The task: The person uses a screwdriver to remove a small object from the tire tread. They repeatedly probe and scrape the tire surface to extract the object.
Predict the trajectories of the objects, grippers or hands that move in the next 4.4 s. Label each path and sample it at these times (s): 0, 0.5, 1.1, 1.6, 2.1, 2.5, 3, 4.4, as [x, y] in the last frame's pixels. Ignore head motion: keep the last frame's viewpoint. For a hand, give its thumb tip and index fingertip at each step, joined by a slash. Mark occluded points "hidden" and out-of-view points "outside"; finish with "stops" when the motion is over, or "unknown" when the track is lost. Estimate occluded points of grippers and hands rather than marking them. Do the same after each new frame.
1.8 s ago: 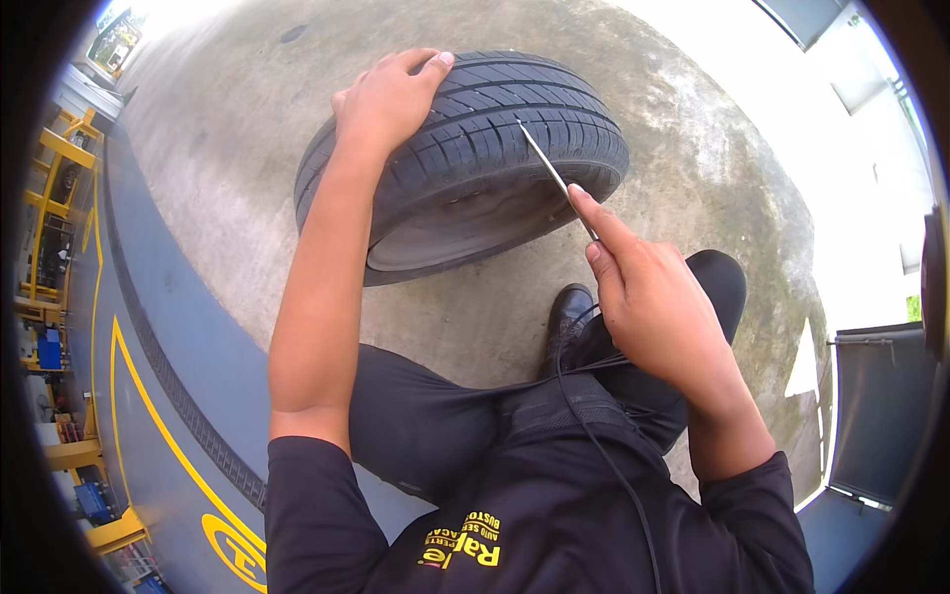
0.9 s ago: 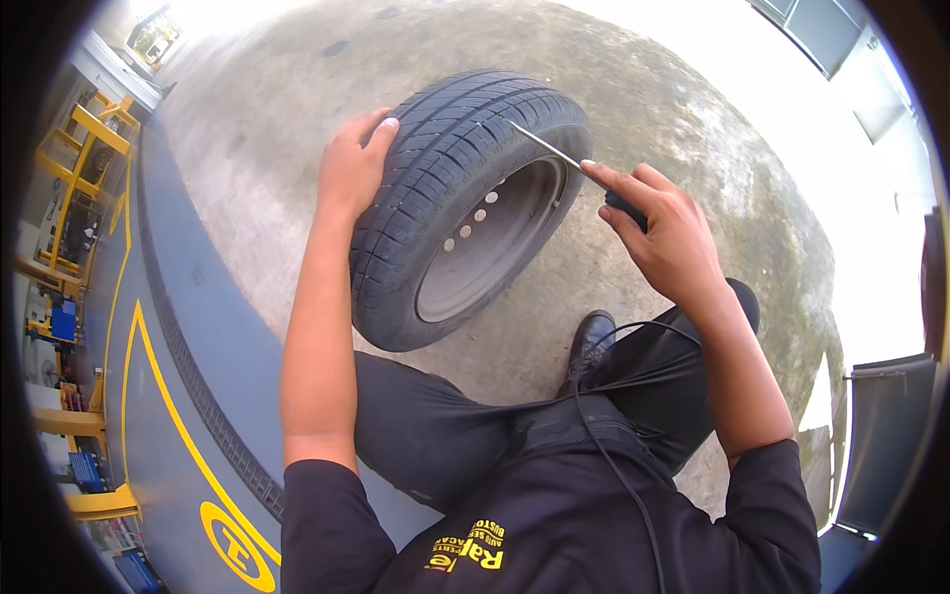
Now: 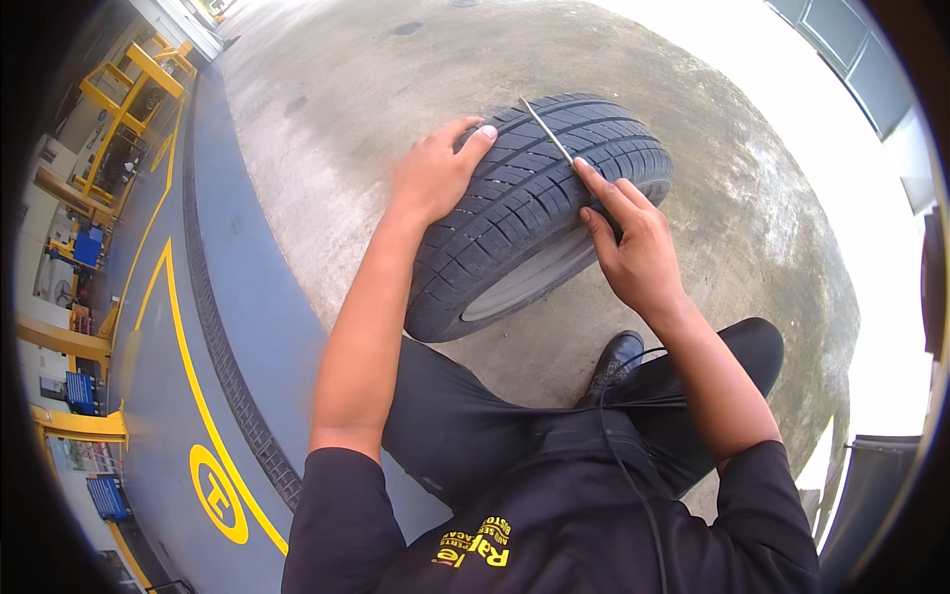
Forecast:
car tire on steel rim: [531, 215] [504, 216] [529, 175] [527, 201] [484, 243] [511, 230] [517, 228] [539, 194]
blue-handled screwdriver: [573, 163] hidden hidden hidden [597, 124] [620, 130] [660, 144] [657, 128]
left hand: [481, 131]/[468, 127] [538, 129]/[513, 105] [581, 122]/[565, 92] [540, 131]/[519, 95] [497, 189]/[474, 145] [488, 197]/[469, 156] [460, 175]/[446, 148] [420, 147]/[445, 163]

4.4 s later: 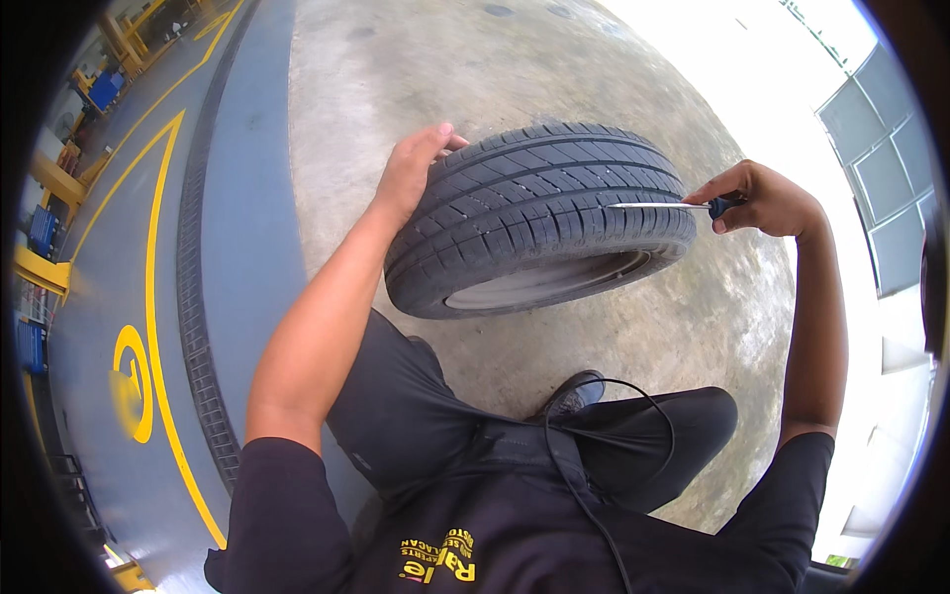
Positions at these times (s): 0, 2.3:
car tire on steel rim: [540, 220] [501, 253]
left hand: [446, 126]/[464, 151] [517, 202]/[504, 156]
right hand: [718, 234]/[686, 203] [557, 102]/[557, 98]

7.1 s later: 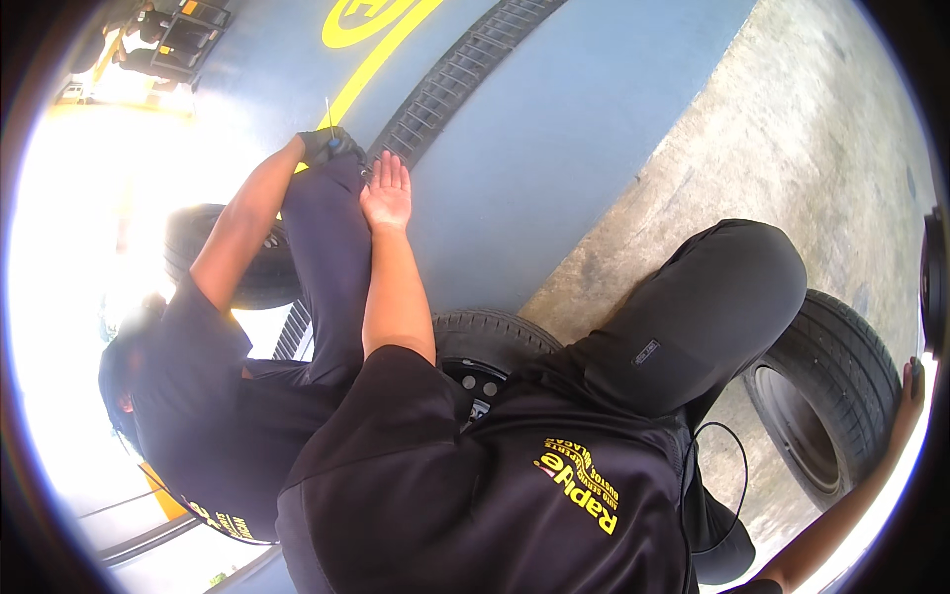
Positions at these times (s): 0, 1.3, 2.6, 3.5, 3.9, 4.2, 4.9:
car tire on steel rim: [825, 394] [828, 400] [828, 400] [808, 442] [796, 457] [798, 457] [793, 466]
black-handled screwdriver with metal cap: hidden hidden [916, 366] [815, 545] [781, 568] [790, 561] [782, 572]

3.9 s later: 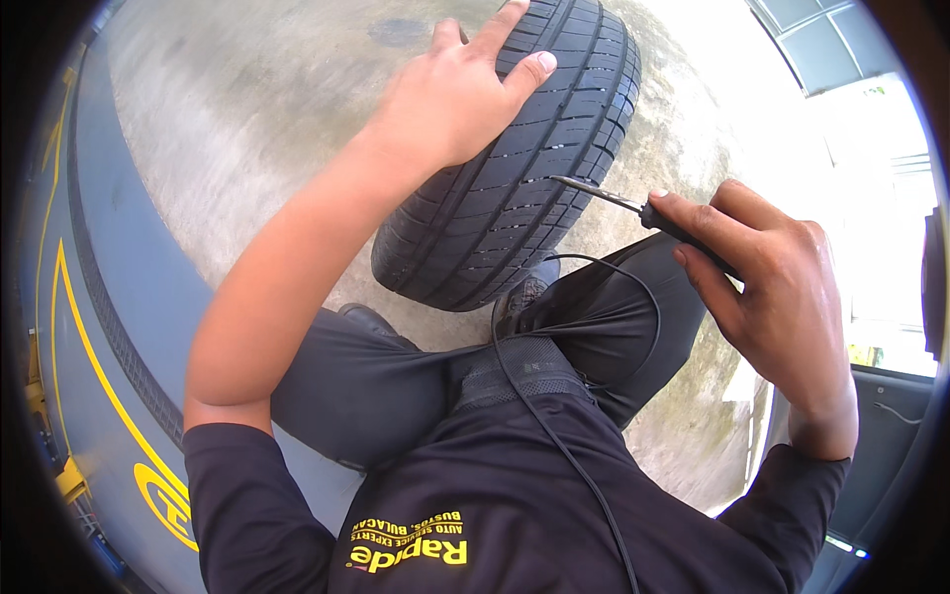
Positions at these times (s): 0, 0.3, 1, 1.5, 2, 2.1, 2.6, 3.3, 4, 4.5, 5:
car tire on steel rim: [512, 160] [513, 156] [525, 161] [528, 164] [505, 151] [496, 146] [484, 144] [484, 144] [476, 145] stops
black-handled screwdriver with metal cap: [650, 217] [631, 215] [668, 192] [643, 182] [716, 187] [664, 176] [570, 128] [579, 126] [670, 97] [638, 100] [603, 114]
left hand: [547, 64]/[510, 5] [551, 57]/[512, 2] [580, 64]/[568, 6] [633, 100]/[613, 27] [612, 86]/[586, 12] [597, 72]/[568, 4] [580, 53]/outside [573, 54]/outside stops
right hand: [698, 256]/[673, 205] [684, 263]/[658, 225] [696, 227]/[686, 188] [685, 210]/[662, 175] [750, 214]/[727, 174] [710, 207]/[683, 164] [625, 159]/[586, 118] [642, 158]/[602, 115] [720, 144]/[685, 101] [692, 141]/[656, 96] [655, 148]/[624, 107]

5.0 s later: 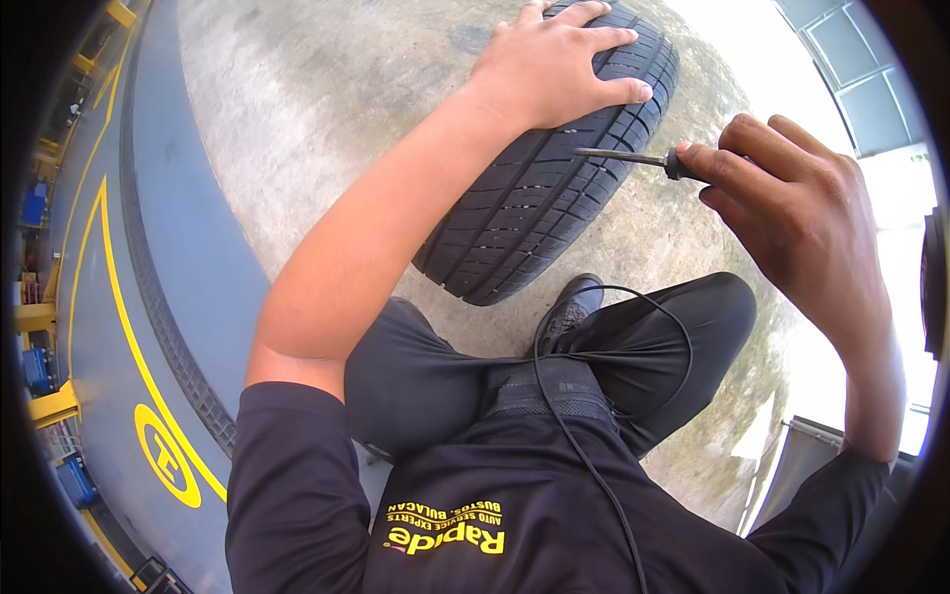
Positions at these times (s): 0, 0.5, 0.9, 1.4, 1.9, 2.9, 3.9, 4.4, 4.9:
black-handled screwdriver with metal cap: [672, 163] [653, 159] [658, 161] [668, 153] [658, 151] [714, 147] [679, 145] [661, 143] [670, 148]
left hand: [649, 95]/[623, 27] [640, 90]/[615, 28] [639, 91]/[613, 28] [643, 92]/[616, 25] [635, 95]/[612, 30] [624, 102]/[608, 34] unknown
right hand: [713, 201]/[692, 160] [696, 195]/[677, 154] [702, 193]/[679, 153] [708, 187]/[683, 148] [702, 186]/[674, 143] [740, 181]/[729, 149] [714, 178]/[697, 138] [704, 171]/[686, 136] [710, 181]/[693, 141]

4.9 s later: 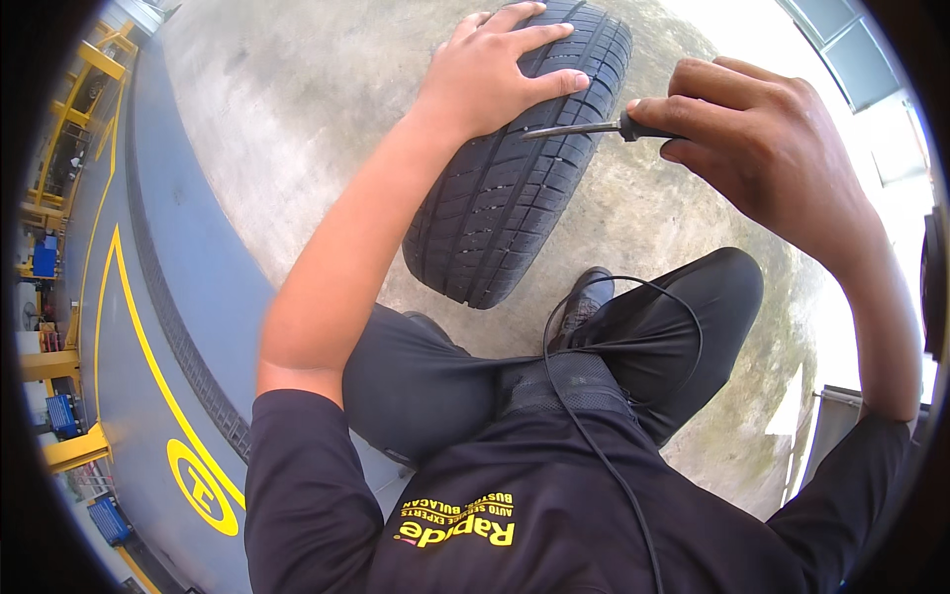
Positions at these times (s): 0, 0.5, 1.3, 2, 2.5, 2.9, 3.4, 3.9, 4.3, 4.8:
car tire on steel rim: [515, 157] [530, 160] [512, 155] [515, 159] [561, 95] [535, 119] [527, 125] [534, 109] [528, 116] [520, 129]
black-handled screwdriver with metal cap: [628, 126] [669, 106] [678, 105] [640, 147] [593, 131] [446, 162] [668, 213] [578, 180] [625, 196] [653, 142]
left hand: [579, 92]/[559, 29] [600, 73]/[570, 19] [578, 59]/[545, 10] [581, 62]/[546, 11] [612, 45]/[578, 4] [583, 46]/[548, 7] [580, 40]/[547, 0] [574, 46]/[540, 2] stops
right hand: [676, 152]/[648, 115] [715, 123]/[689, 91] [729, 132]/[702, 93] [692, 173]/[670, 138] [562, 181]/[566, 136] [433, 164]/[438, 133] [575, 183]/[629, 203] [481, 278]/[554, 286] [582, 293]/[633, 289] [721, 195]/[731, 203]

